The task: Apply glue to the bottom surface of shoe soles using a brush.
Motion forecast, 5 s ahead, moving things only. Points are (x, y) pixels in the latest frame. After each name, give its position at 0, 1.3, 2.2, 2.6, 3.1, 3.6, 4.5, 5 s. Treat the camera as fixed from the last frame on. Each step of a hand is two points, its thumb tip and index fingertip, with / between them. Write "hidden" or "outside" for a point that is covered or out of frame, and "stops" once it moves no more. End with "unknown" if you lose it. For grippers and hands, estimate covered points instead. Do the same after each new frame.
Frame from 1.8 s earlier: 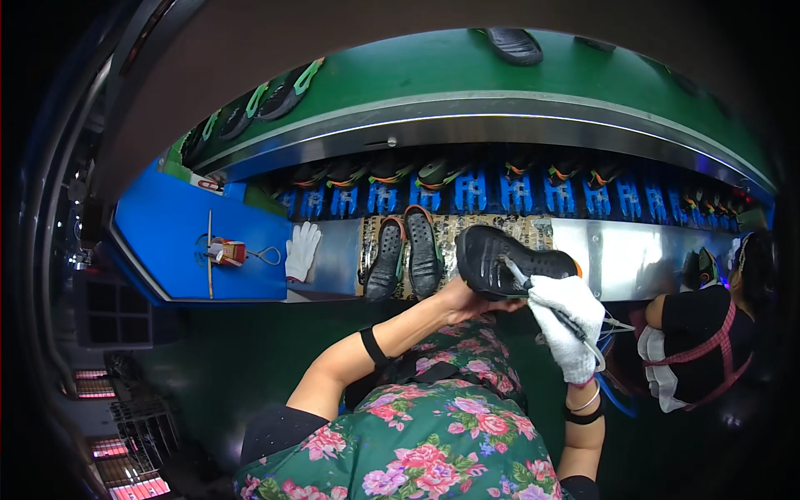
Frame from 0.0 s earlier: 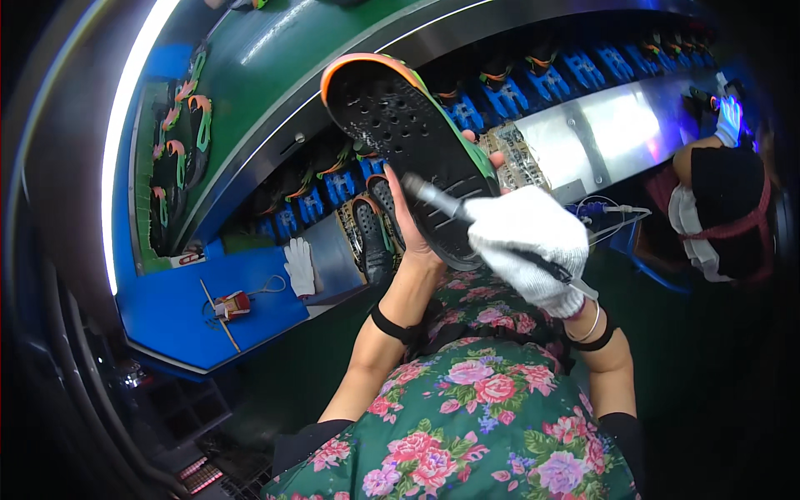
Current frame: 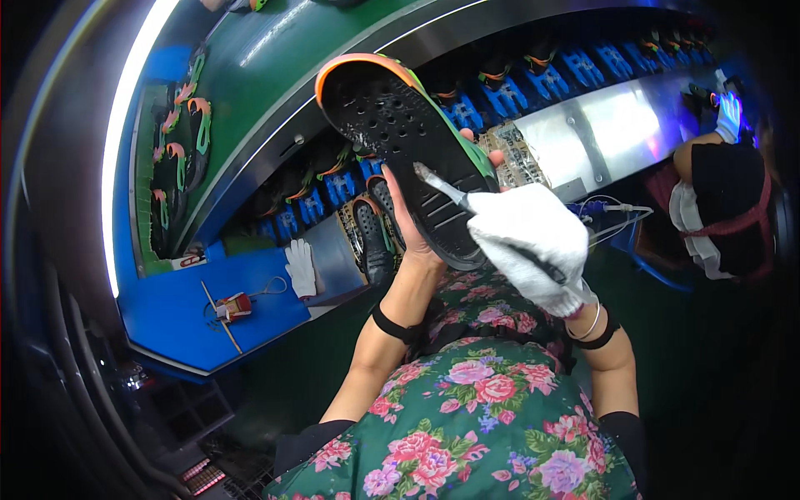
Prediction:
glue brush with feed tube: (481, 215) (481, 256) (468, 209) (490, 202) (524, 197) (544, 191) (468, 181) (475, 189)
black sole with orange-green trim: (408, 156) (482, 152) (359, 170) (214, 103) stops
black sole with orange-green trim: (287, 4) (287, 4) (287, 4) (287, 4) (295, 2) (377, 250) (434, 222) (462, 225)
left hand: (372, 165)/(459, 125) (413, 167)/(479, 159) (317, 207)/(394, 154) (223, 159)/(255, 115) (359, 18)/(351, 13) (343, 180)/(354, 176) (386, 206)/(462, 177) (399, 215)/(473, 184)
right hand: (488, 241)/(480, 222) (488, 282)/(474, 269) (481, 222)/(472, 206) (494, 208)/(488, 189) (533, 196)/(529, 183) (557, 197)/(548, 175) (481, 200)/(464, 187) (488, 231)/(474, 210)

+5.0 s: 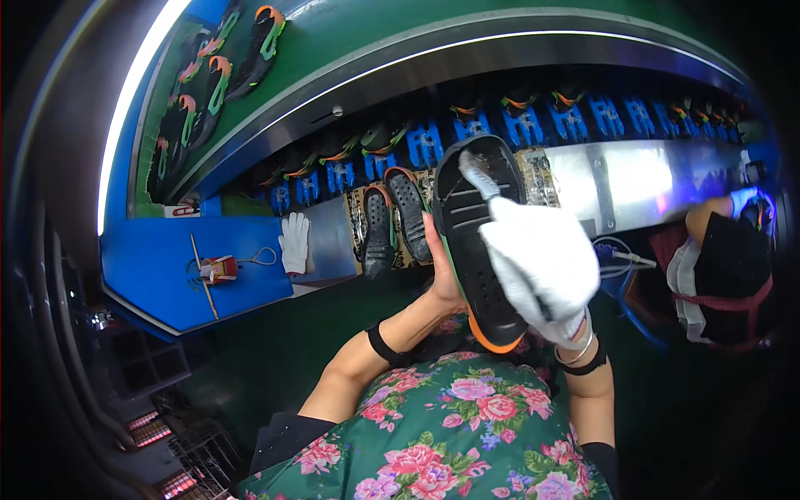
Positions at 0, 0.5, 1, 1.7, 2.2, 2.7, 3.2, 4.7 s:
glue brush with feed tube: (502, 212) (484, 260) (501, 252) (500, 274) (513, 271) (517, 271) (520, 271) (518, 306)
black sole with orange-green trim: (481, 244) (468, 225) (478, 213) (473, 172) (477, 171) (485, 163) (488, 149) (539, 172)
left hand: (413, 217)/(491, 204) (420, 222)/(473, 201) (401, 195)/(495, 204) (363, 174)/(480, 170) (352, 166)/(477, 155) (382, 157)/(489, 176) (372, 154)/(487, 167) (387, 129)/(516, 156)
right hand: (504, 255)/(498, 233) (492, 285)/(482, 261) (492, 287)/(480, 258) (497, 295)/(489, 280) (510, 290)/(510, 274) (515, 290)/(516, 273) (519, 293)/(516, 274) (516, 320)/(515, 307)

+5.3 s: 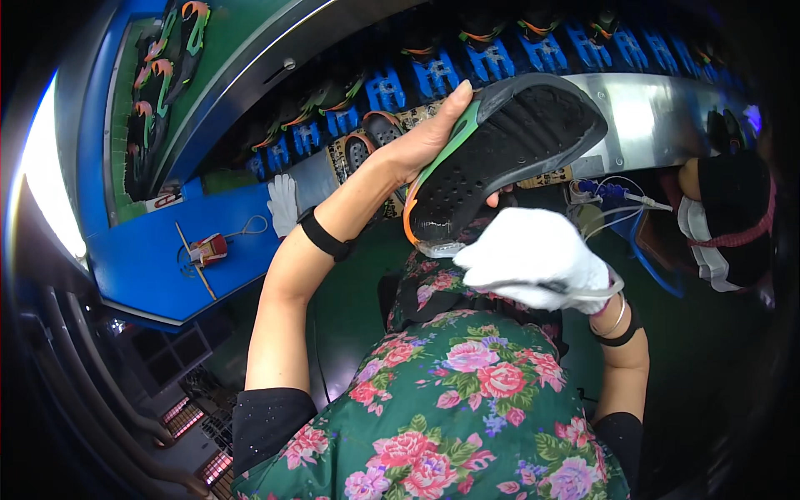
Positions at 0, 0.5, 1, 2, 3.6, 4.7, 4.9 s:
glue brush with feed tube: (490, 265) (543, 175) (556, 193) (538, 186) (544, 222) (558, 174) (547, 157)
black sole with orange-green trim: (498, 150) (479, 163) (481, 142) (495, 129) (518, 81) (376, 99) (213, 53)
left hand: (459, 74)/(520, 128) (456, 131)/(503, 146) (419, 134)/(484, 131) (451, 130)/(531, 137) (447, 81)/(544, 93) (309, 143)/(413, 91) (170, 97)/(227, 14)
right hand: (493, 279)/(467, 267) (539, 187)/(538, 164) (547, 200)/(549, 182) (538, 219)/(530, 184) (536, 256)/(532, 241) (564, 193)/(567, 170) (554, 167)/(551, 144)

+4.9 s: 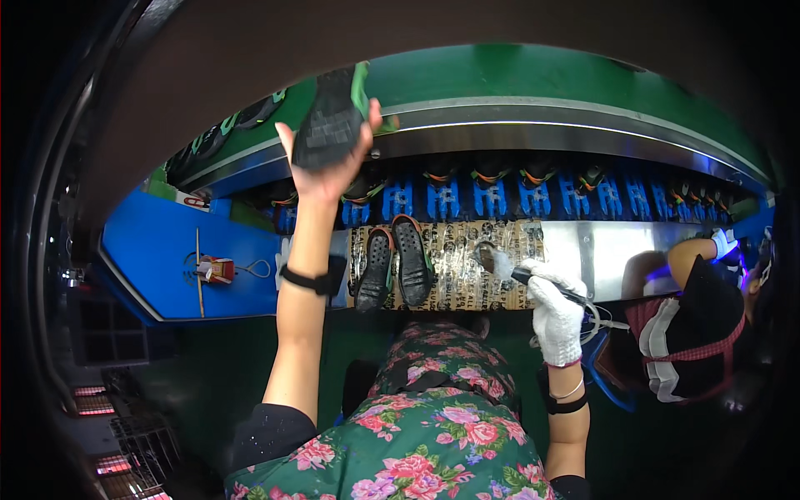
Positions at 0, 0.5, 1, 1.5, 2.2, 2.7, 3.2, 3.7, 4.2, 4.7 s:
glue brush with feed tube: (531, 279) (534, 294) (555, 304) (526, 297) (551, 280) (551, 271) (523, 304) (529, 306) (520, 324) (520, 320)
black sole with orange-green trim: (332, 115) (330, 98) (328, 81) stops
black sole with orange-green trim: (503, 39) (498, 53) (493, 68) (468, 326) (520, 293) (520, 291) (520, 268) (536, 264) (544, 243) (551, 230)
left hand: (275, 122)/(352, 89) (498, 55)/(480, 47) (408, 74)/(394, 74) (456, 254)/(466, 259) (459, 253)/(517, 262) (457, 254)/(516, 264) (445, 237)/(518, 249) (442, 224)/(526, 253) (436, 207)/(522, 239) (415, 197)/(523, 210)
right hand: (534, 287)/(536, 270) (533, 298)/(534, 285) (555, 304)/(555, 292) (525, 313)/(529, 290) (545, 294)/(549, 278) (540, 311)/(542, 279) (519, 327)/(519, 306) (518, 330)/(517, 308) (514, 340)/(517, 324) (517, 335)/(521, 327)

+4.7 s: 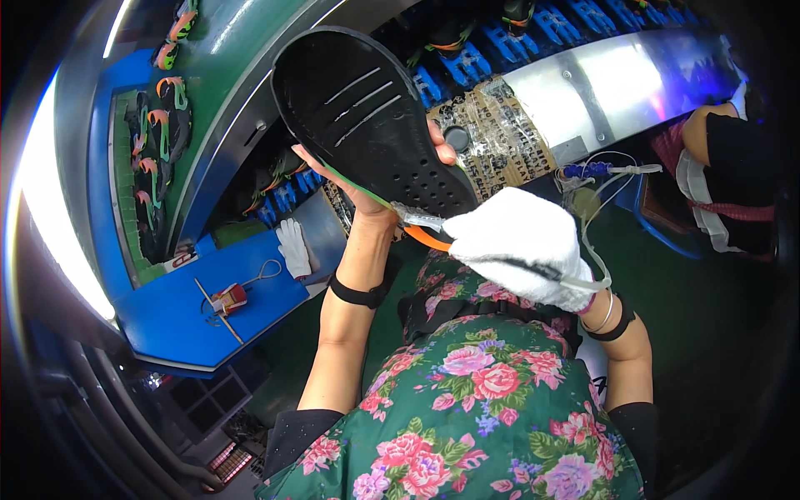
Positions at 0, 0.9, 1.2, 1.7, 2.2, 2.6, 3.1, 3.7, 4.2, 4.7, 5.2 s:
glue brush with feed tube: (465, 237) (478, 229) (465, 235) (489, 219) (472, 273) (468, 268) (512, 203) (537, 233) (523, 156) (479, 190) (487, 176)
black sole with orange-green trim: (372, 135) (353, 112) (362, 110) (378, 115) (411, 134) (447, 144) (438, 173) (461, 153) (479, 154) (474, 153) (418, 125)
left hand: (286, 163)/(405, 98) (291, 136)/(406, 100) (265, 148)/(399, 82) (280, 137)/(408, 77) (298, 125)/(448, 93) (361, 101)/(477, 119) (397, 125)/(461, 128) (405, 161)/(445, 151) (425, 158)/(502, 145) (437, 159)/(500, 156) (377, 132)/(483, 103)
right hand: (472, 256)/(468, 248) (484, 257)/(466, 241) (473, 273)/(453, 261) (495, 237)/(490, 226) (482, 280)/(461, 273) (483, 292)/(458, 283) (497, 219)/(491, 198) (519, 245)/(519, 224) (529, 208)/(510, 180) (485, 232)/(463, 207) (485, 205)/(478, 189)

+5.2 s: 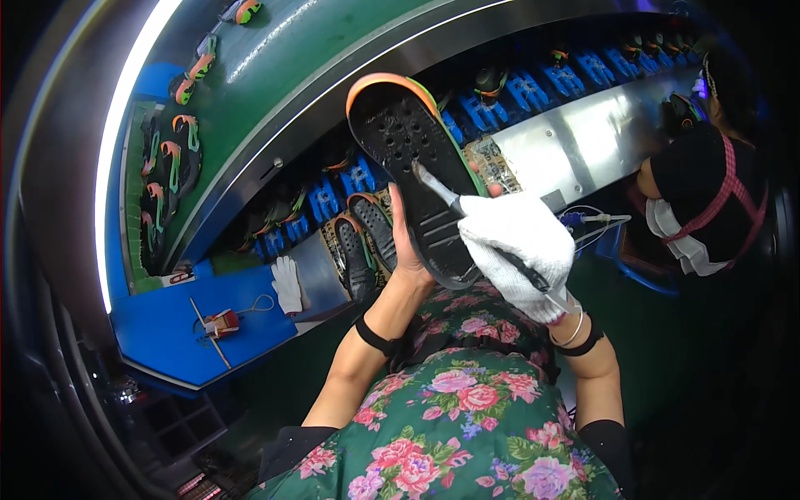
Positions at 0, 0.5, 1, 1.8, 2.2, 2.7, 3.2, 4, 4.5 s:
glue brush with feed tube: (472, 217) (450, 278) (462, 289) (454, 298) (481, 204) (502, 203) (524, 217) (527, 217) (472, 242)
black sole with orange-green trim: (419, 177) (396, 166) (404, 161) (458, 158) (442, 183) (258, 120) (243, 107) (226, 92) (226, 92)
black sole with orange-green trim: outside outside outside outside outside outside outside (306, 95) (433, 288)
left hand: (384, 181)/(470, 162) (364, 168)/(448, 139) (353, 176)/(450, 152) (393, 170)/(457, 160) (401, 188)/(455, 180) (203, 169)/(275, 97) outside (232, 157)/(214, 137) (380, 227)/(413, 214)
right hand: (471, 241)/(466, 226) (457, 286)/(448, 277) (459, 309)/(445, 302) (465, 322)/(450, 316) (485, 216)/(473, 204) (507, 212)/(500, 189) (523, 221)/(519, 207) (525, 220)/(520, 204) (473, 251)/(466, 228)

